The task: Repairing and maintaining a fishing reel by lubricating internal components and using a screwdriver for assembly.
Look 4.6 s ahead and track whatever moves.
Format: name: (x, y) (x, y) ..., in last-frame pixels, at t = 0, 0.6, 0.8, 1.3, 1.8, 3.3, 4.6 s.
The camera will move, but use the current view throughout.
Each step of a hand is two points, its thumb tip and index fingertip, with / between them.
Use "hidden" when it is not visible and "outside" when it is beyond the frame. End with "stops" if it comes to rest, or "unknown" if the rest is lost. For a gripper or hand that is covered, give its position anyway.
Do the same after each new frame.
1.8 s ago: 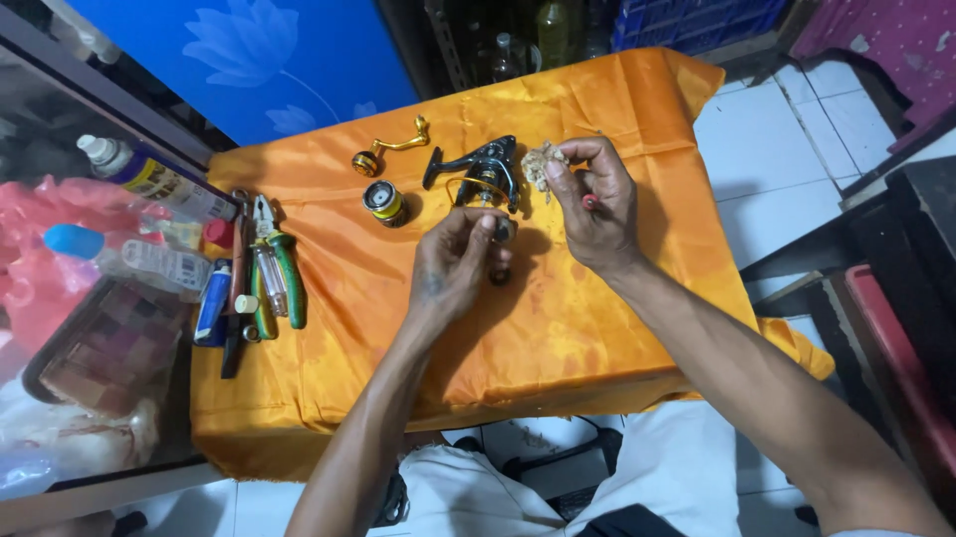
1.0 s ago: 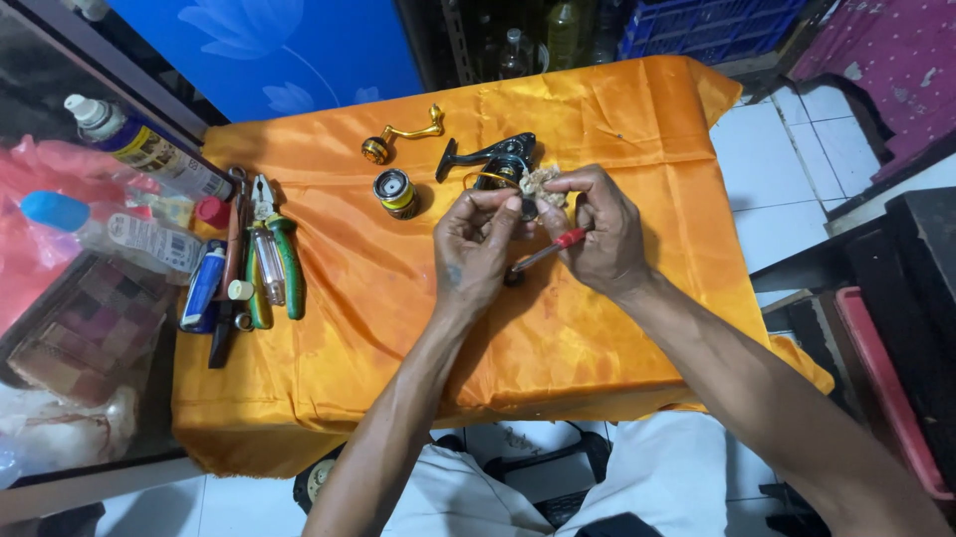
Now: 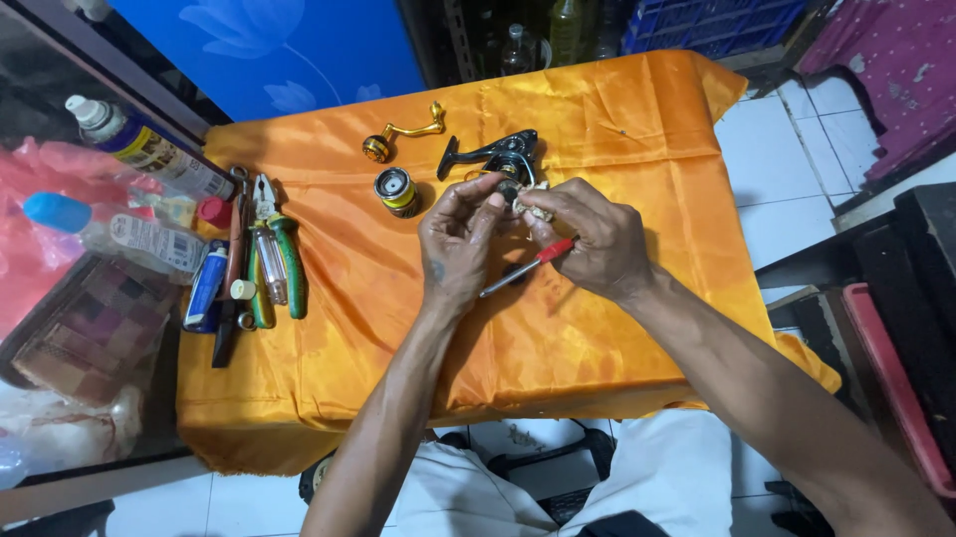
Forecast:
red-handled screwdriver: (547, 255) (504, 290) (510, 300) (548, 254) (549, 241) (614, 178) (597, 192)
round metal reel bearing: (508, 192) (518, 194) (512, 186) (523, 198) (536, 209) (499, 237) (499, 231)
small crumpled stained rag: (535, 206) (501, 217) (491, 220) (469, 227) (480, 233) (455, 247) (453, 250)
left hand: (498, 196)/(495, 174) (501, 201)/(507, 174) (499, 192)/(502, 161) (510, 202)/(507, 180) (519, 211)/(529, 190) (500, 234)/(516, 214) (492, 239)/(503, 211)
right hand: (527, 213)/(515, 195) (504, 260)/(500, 247) (495, 275)/(491, 254) (525, 215)/(518, 177) (533, 222)/(550, 195) (555, 198)/(522, 206) (522, 225)/(516, 217)

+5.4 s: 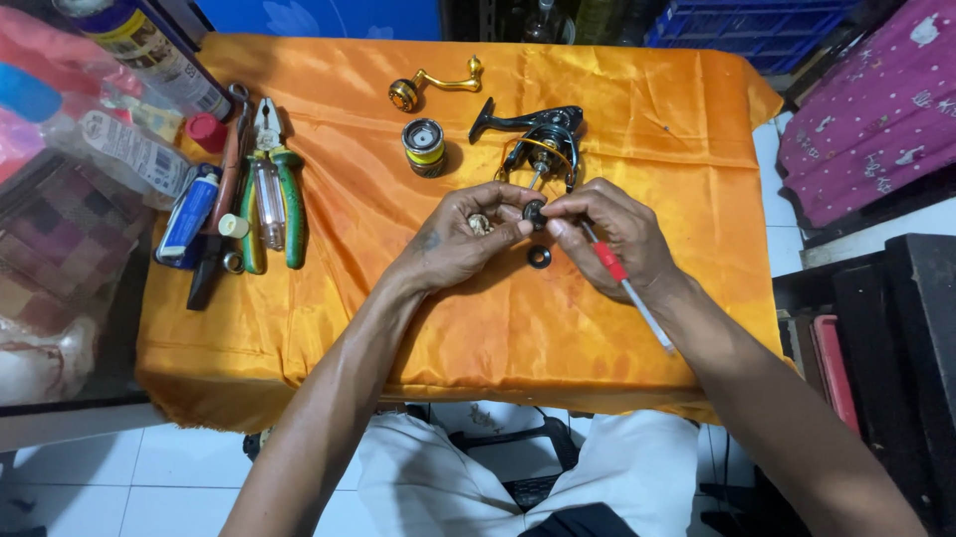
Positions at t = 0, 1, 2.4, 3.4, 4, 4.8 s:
red-handled screwdriver: (618, 274) (611, 281) (651, 178) (627, 192) (622, 196) (631, 195)
left hand: (531, 227)/(539, 195) (549, 239)/(556, 205) (528, 235)/(544, 206) (530, 241)/(545, 216) stops
right hand: (553, 220)/(547, 210) (546, 221)/(544, 208) (582, 193)/(562, 200) (557, 215)/(553, 223) (554, 216)/(550, 230) (565, 212)/(560, 225)

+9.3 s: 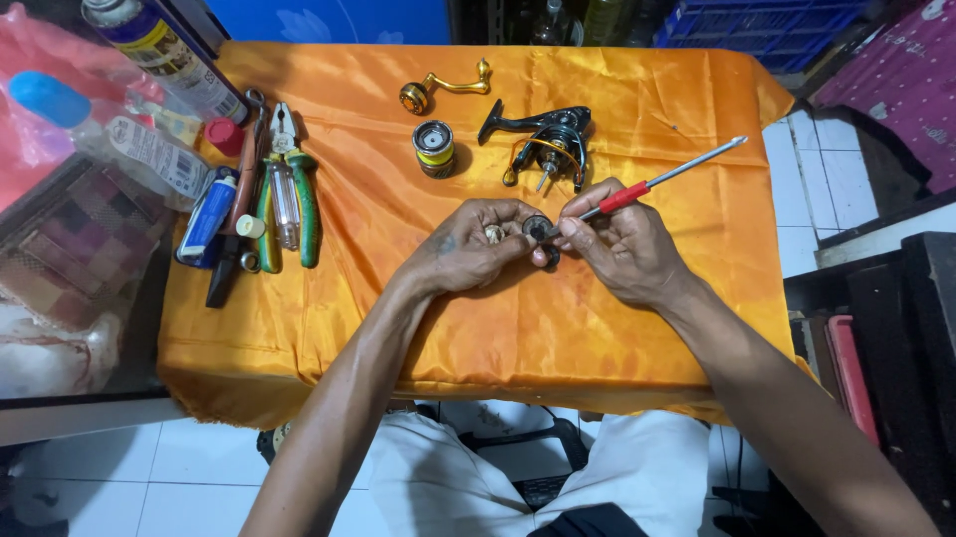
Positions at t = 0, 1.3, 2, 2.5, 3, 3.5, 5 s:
red-handled screwdriver: (645, 186) (637, 195) (643, 186) (637, 198) (629, 204) stops

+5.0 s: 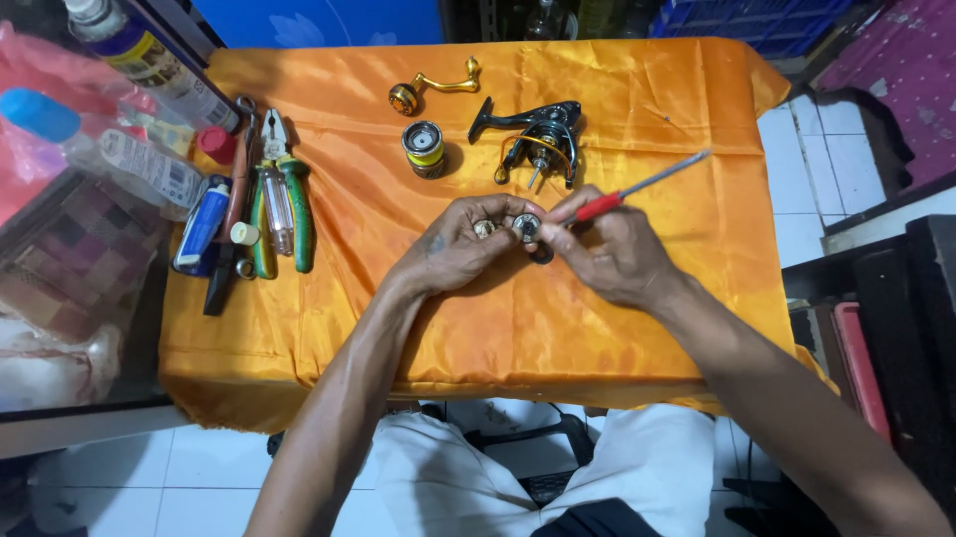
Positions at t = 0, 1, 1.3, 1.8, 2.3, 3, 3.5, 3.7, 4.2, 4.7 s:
red-handled screwdriver: (618, 195) (632, 189) (629, 184) (636, 180) (639, 185) (632, 182) (637, 182) stops
right hand: (549, 235)/(550, 225) (556, 225)/(559, 215) (550, 227)/(553, 216) (555, 217)/(557, 211) stops

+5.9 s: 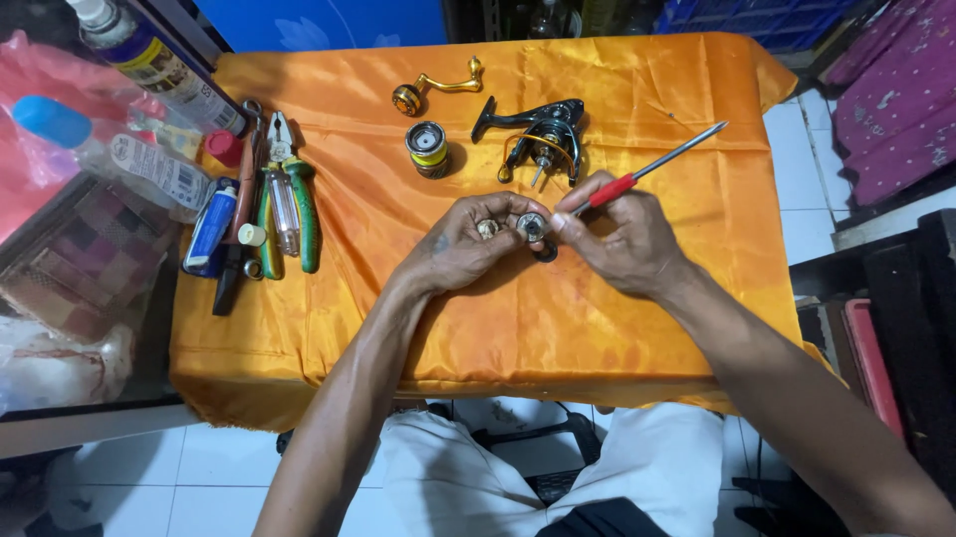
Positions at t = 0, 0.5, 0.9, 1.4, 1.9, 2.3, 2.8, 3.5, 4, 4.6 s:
red-handled screwdriver: (632, 179) (637, 174) (621, 189) (617, 191) (627, 186) (622, 184) (652, 175) (632, 189) (629, 180) (633, 180)
right hand: (557, 222)/(556, 211) (563, 213)/(564, 204) (551, 232)/(552, 221) (543, 233)/(544, 224) (555, 227)/(556, 217) (556, 227)/(554, 217) (572, 211)/(573, 199) (554, 225)/(557, 215) stops

